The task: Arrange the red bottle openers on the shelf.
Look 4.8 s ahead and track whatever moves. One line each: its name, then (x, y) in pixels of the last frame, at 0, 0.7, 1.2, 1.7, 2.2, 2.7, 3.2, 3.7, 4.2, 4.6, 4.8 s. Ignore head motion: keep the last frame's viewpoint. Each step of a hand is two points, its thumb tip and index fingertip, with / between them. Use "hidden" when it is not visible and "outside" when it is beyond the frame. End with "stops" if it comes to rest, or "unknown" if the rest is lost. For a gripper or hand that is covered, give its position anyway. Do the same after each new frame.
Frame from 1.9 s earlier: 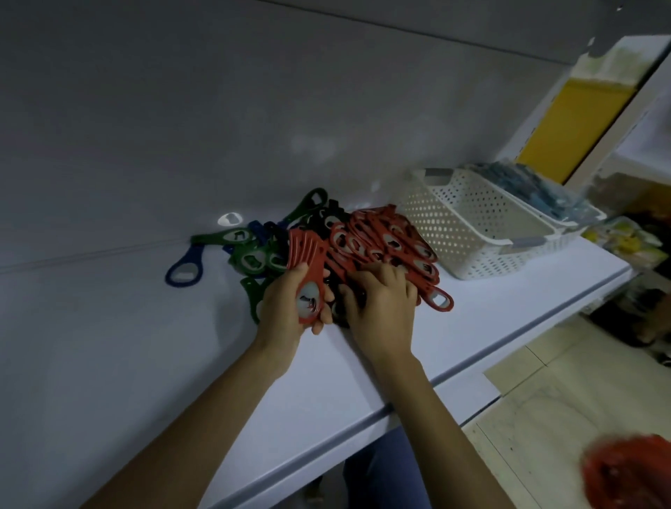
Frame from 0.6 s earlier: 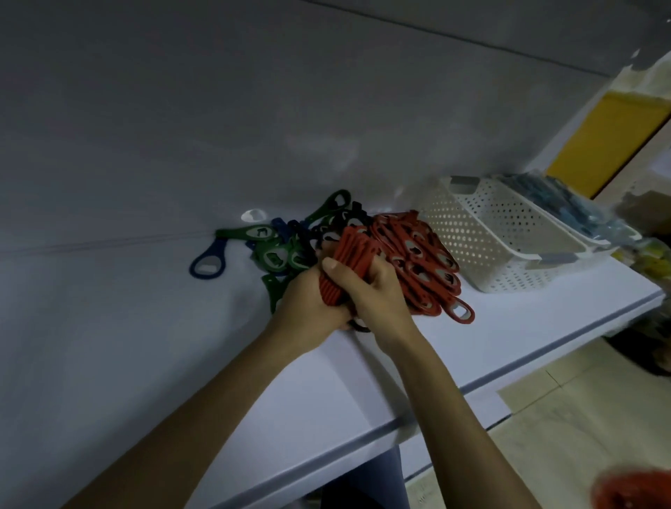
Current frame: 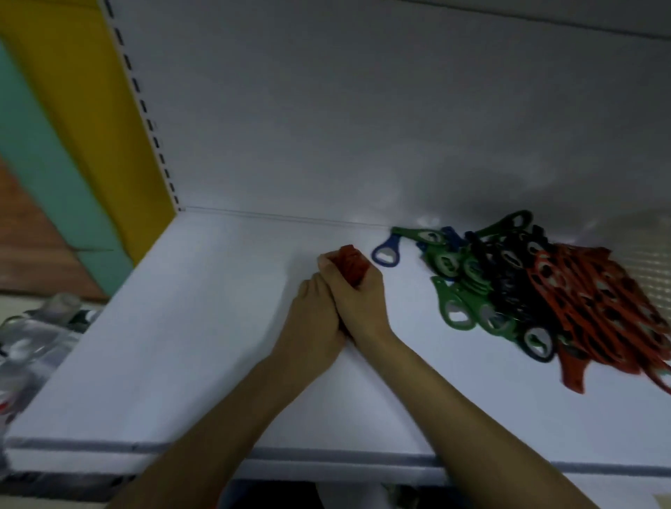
stack of red bottle openers: (351, 265) (201, 218) (197, 223) (200, 223) (200, 223) hidden hidden hidden hidden hidden hidden
stack of red bottle openers: hidden hidden hidden hidden hidden hidden (583, 293) (596, 314) (599, 314) (566, 303) (562, 303)
left hand: (346, 306)/(343, 274) (211, 238)/(192, 226) (205, 234)/(185, 219) (224, 239)/(182, 199) (520, 296)/(519, 279) (545, 322)/(568, 278) (587, 298)/(608, 301) (610, 331)/(630, 320) (620, 328)/(609, 313) (574, 307)/(589, 291) (571, 304)/(581, 283)
right hand: (322, 261)/(321, 266) (188, 208)/(203, 220) (219, 224)/(220, 210) (240, 217)/(236, 208) (555, 309)/(556, 295) (602, 314)/(589, 331) (653, 367)/(658, 354) outside (666, 307)/(649, 294) outside/(655, 297) (644, 307)/(646, 277)

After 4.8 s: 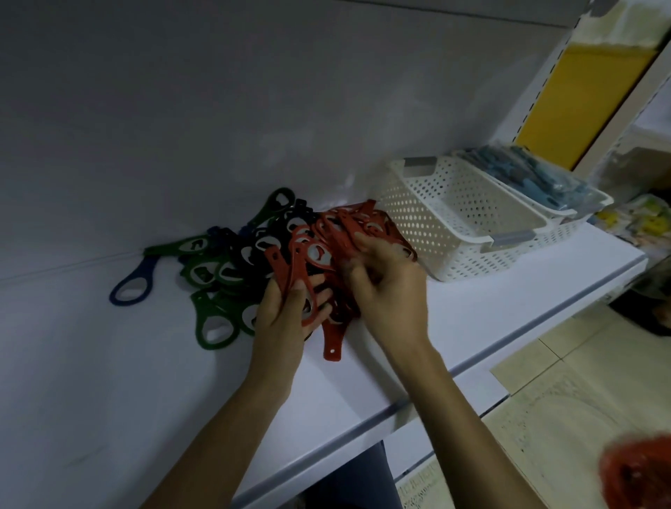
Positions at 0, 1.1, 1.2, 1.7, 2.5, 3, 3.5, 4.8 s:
stack of red bottle openers: (297, 281) (310, 293) (325, 306) (279, 274) (303, 280) (280, 285) (242, 277) (55, 347)
left hand: (304, 280)/(307, 256) (304, 264)/(322, 259) (327, 272)/(345, 274) (307, 292)/(297, 261) (292, 264)/(299, 246) (296, 284)/(302, 269) (255, 270)/(261, 246) (64, 390)/(70, 346)
right hand: (358, 259)/(353, 231) (347, 284)/(339, 252) (334, 286)/(337, 260) (315, 343)/(345, 333) (330, 236)/(340, 258) (329, 262)/(337, 256) (298, 284)/(258, 261) outside

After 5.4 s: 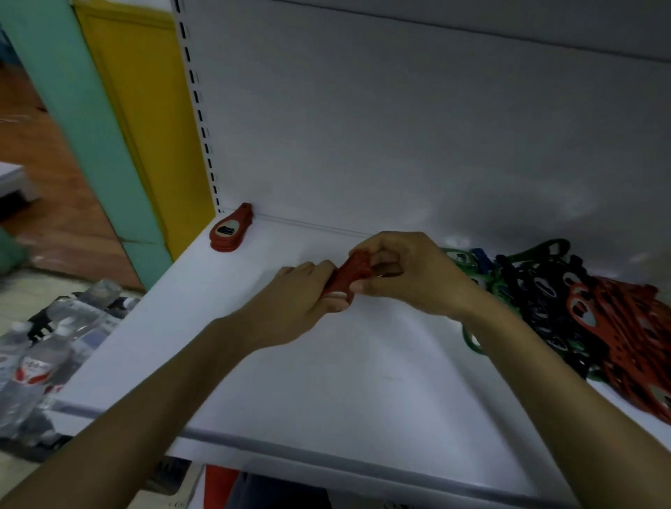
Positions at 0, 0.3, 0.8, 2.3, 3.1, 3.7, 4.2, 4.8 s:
stack of red bottle openers: (347, 277) (300, 248) (247, 228) (259, 225) (264, 221) hidden hidden hidden
left hand: (347, 299)/(334, 290) (306, 279)/(294, 231) (231, 245)/(227, 220) (263, 244)/(242, 211) (276, 234)/(254, 189) (629, 325)/(643, 317) (599, 316)/(611, 289) (618, 308)/(597, 302)
right hand: (352, 289)/(348, 263) (302, 257)/(305, 233) (250, 242)/(250, 223) (278, 238)/(274, 225) (300, 237)/(290, 225) (624, 342)/(625, 320) (634, 336)/(627, 341) outside

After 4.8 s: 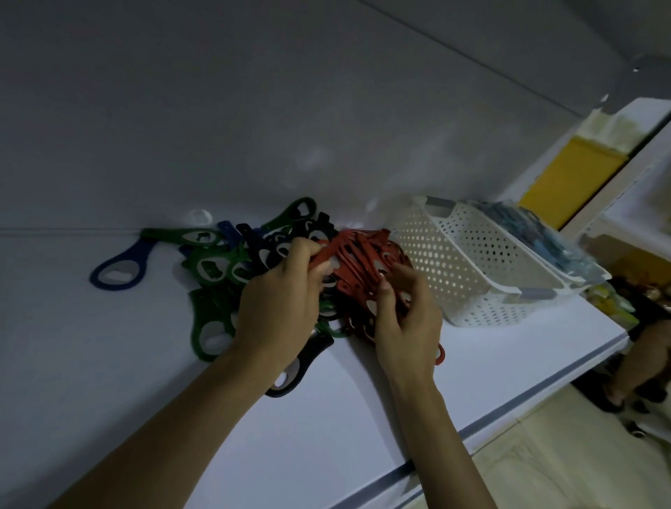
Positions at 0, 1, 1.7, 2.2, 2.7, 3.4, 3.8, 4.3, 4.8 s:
stack of red bottle openers: (329, 251) (338, 262) (344, 296) (349, 298) (322, 277) (379, 296) (344, 273) (343, 277) (299, 245)
left hand: (333, 260)/(323, 258) (345, 267)/(343, 257) (344, 285)/(359, 281) (349, 270)/(367, 278) (314, 255)/(333, 255) (400, 321)/(386, 288) (357, 286)/(356, 272) (369, 286)/(356, 271) (319, 227)/(333, 225)
right hand: (386, 280)/(387, 265) (410, 285)/(401, 298) (394, 344)/(392, 325) (395, 309)/(382, 293) (354, 319)/(355, 329) (408, 321)/(403, 323) (384, 316)/(377, 302) (410, 309)/(398, 278) (328, 252)/(326, 235)

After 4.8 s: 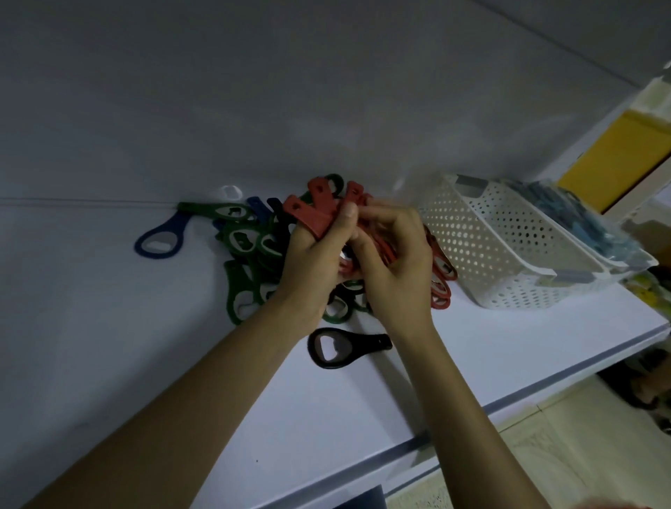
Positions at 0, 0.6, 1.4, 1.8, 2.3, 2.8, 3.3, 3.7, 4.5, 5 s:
stack of red bottle openers: (329, 218) (309, 230) (335, 255) (351, 253) (369, 246) (366, 252) (324, 224) outside outside outside
left hand: (349, 201)/(363, 199) (339, 214)/(335, 213) (361, 208)/(375, 228) (382, 239)/(379, 223) (365, 267)/(369, 253) (368, 267)/(362, 238) (330, 238)/(323, 219) (67, 298)/(32, 233) (59, 349)/(62, 307) unknown
right hand: (357, 226)/(356, 209) (372, 253)/(364, 240) (373, 231)/(376, 226) (390, 223)/(375, 213) (343, 247)/(337, 238) (344, 249)/(347, 236) (307, 214)/(306, 246) outside outside outside

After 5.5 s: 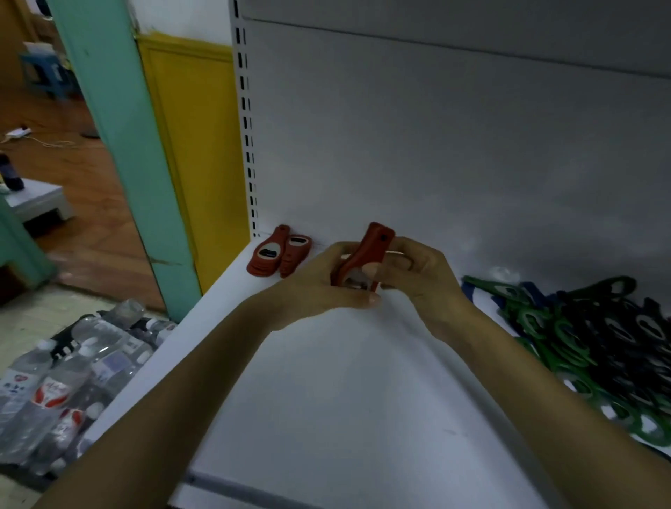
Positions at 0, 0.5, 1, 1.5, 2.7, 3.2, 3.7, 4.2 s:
stack of red bottle openers: (363, 259) (313, 255) (309, 256) (315, 257) hidden hidden hidden hidden
left hand: (379, 299)/(374, 256) (321, 282)/(301, 234) (309, 273)/(300, 236) (376, 304)/(377, 261) outside outside outside outside
right hand: (365, 270)/(367, 249) (313, 250)/(322, 254) (309, 253)/(320, 264) (415, 307)/(417, 285) outside outside outside outside

